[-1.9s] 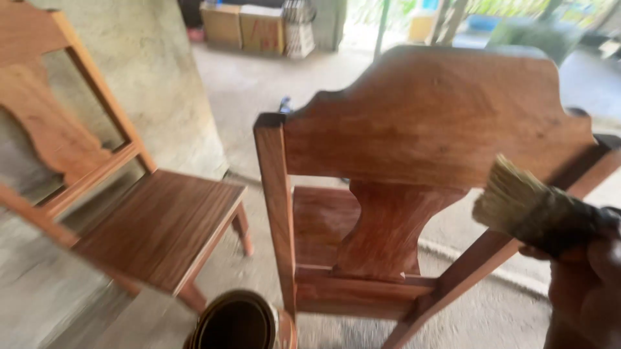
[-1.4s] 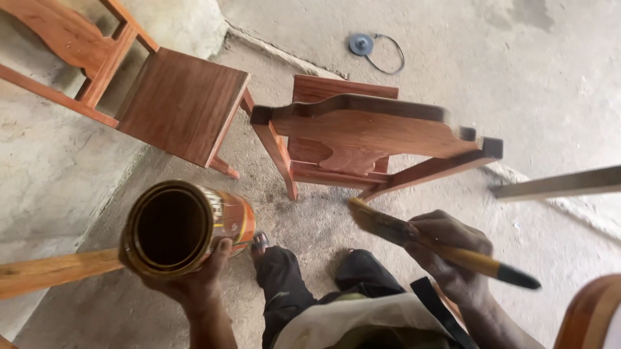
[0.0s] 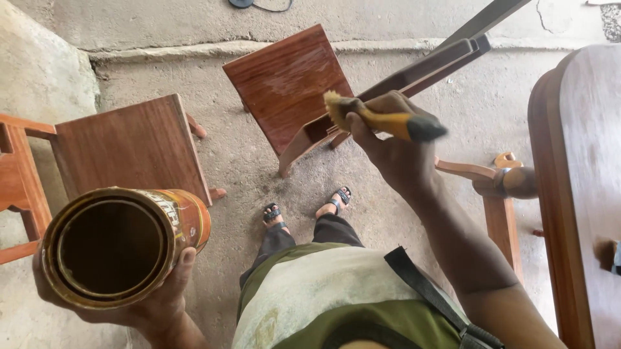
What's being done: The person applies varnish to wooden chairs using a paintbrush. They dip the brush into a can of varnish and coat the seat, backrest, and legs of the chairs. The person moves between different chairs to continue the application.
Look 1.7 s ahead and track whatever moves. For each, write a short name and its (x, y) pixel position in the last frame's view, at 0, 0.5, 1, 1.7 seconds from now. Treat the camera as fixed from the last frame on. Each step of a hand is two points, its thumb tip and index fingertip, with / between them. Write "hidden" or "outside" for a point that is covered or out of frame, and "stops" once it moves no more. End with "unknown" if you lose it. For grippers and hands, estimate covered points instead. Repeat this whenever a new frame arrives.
open Hudson varnish can: hidden (92, 260) (78, 255) (108, 235)
yellow-handled paintbrush: (383, 118) (351, 124) (378, 106) (408, 93)
right hand: (345, 121)/(354, 116) (332, 120)/(344, 119) (344, 97)/(357, 106) (378, 88)/(393, 92)

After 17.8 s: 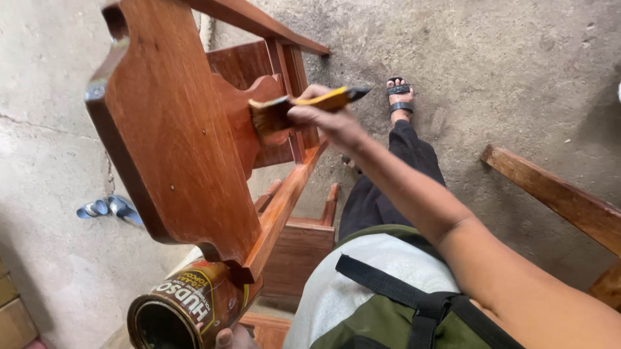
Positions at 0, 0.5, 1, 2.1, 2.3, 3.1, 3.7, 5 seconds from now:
yellow-handled paintbrush: (306, 105) (318, 124) (314, 122) (309, 136) (321, 109) (302, 148) (298, 163) (288, 178)
right hand: (294, 109)/(298, 109) (306, 128)/(313, 128) (300, 126)/(308, 126) (297, 135)/(307, 137) (314, 109)/(313, 110) (299, 155)/(306, 145) (299, 160)/(300, 156) (275, 175)/(276, 168)

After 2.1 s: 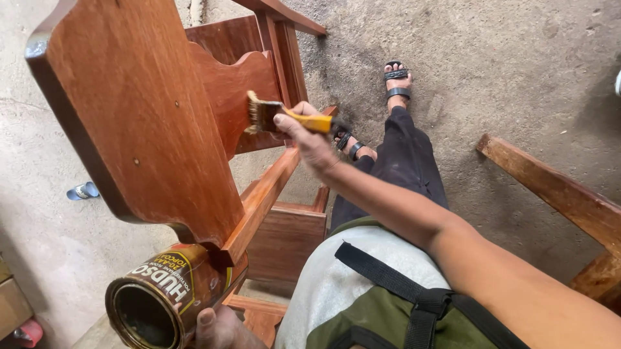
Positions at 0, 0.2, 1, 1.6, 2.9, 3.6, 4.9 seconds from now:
yellow-handled paintbrush: (294, 119) (308, 91) (289, 132) (285, 149) (270, 162) (281, 150) (252, 159)
left hand: (202, 310)/(174, 306) (203, 311)/(179, 307) (209, 318)/(185, 315) (221, 317)/(203, 315) (218, 307)/(193, 305) (211, 310)/(185, 304) (222, 312)/(207, 315)
right hand: (281, 118)/(292, 120) (300, 91)/(299, 92) (286, 140)/(293, 130) (286, 146)/(287, 141) (256, 159)/(257, 151) (281, 149)/(277, 147) (239, 155)/(247, 164)

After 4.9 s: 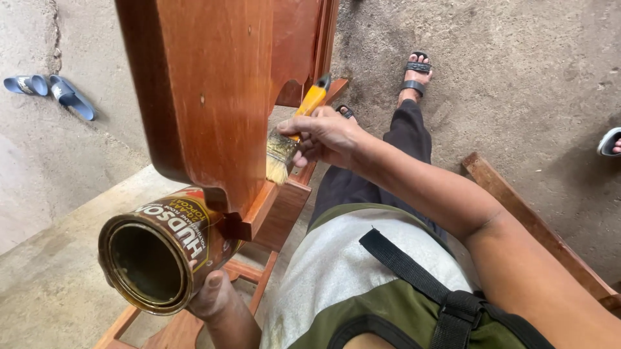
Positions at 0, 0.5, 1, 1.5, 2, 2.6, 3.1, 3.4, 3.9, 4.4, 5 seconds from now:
yellow-handled paintbrush: (299, 124) (295, 116) (354, 108) (319, 132) (325, 110) (325, 92) (366, 121) (336, 166) (344, 166) (343, 186) (345, 76)
left hand: (217, 272)/(200, 272) (214, 275)/(193, 264) (216, 272)/(193, 262) (216, 271)/(191, 262) (206, 279)/(185, 268) (215, 275)/(209, 277) (204, 275)/(179, 266) (204, 270)/(174, 263) (210, 257)/(179, 247) (208, 256)/(184, 244) (207, 260)/(181, 250)
right hand: (287, 115)/(291, 127) (287, 117)/(287, 128) (339, 134)/(344, 125) (320, 152)/(308, 140) (325, 104)/(325, 111) (317, 105)/(321, 95) (357, 119)/(362, 121) (318, 163)/(328, 166) (331, 164)/(338, 163) (322, 190)/(328, 186) (332, 75)/(340, 81)

